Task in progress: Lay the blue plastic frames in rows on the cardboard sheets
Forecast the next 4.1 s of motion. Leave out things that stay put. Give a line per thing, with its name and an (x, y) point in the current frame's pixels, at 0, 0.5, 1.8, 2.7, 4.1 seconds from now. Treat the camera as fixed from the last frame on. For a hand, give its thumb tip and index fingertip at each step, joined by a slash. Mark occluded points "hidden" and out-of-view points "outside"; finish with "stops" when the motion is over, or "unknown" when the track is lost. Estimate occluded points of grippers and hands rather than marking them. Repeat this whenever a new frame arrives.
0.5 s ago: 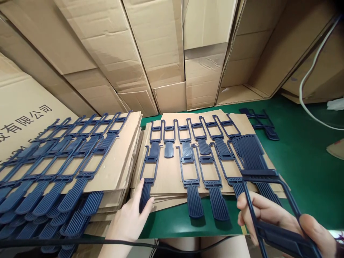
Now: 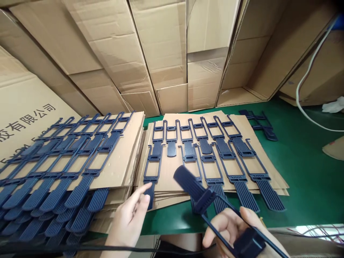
blue plastic frame with ribbed paddle: (218, 215) (214, 245) (181, 182) (171, 183) (171, 178)
left hand: (147, 195)/(149, 186) (172, 229)/(181, 226) (151, 208)/(169, 208) (164, 216)/(171, 203) (166, 208)/(163, 223)

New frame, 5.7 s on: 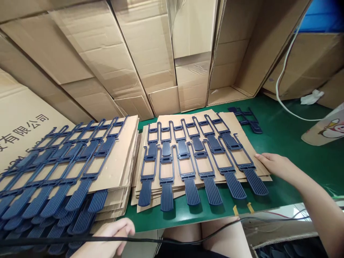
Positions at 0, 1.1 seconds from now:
blue plastic frame with ribbed paddle: (167, 174) (188, 180)
blue plastic frame with ribbed paddle: (148, 172) (168, 177)
brown cardboard sheet: (198, 149) (216, 153)
left hand: (132, 227)/(130, 241) (154, 172)/(152, 161)
right hand: (254, 155)/(258, 165) (269, 151)/(266, 151)

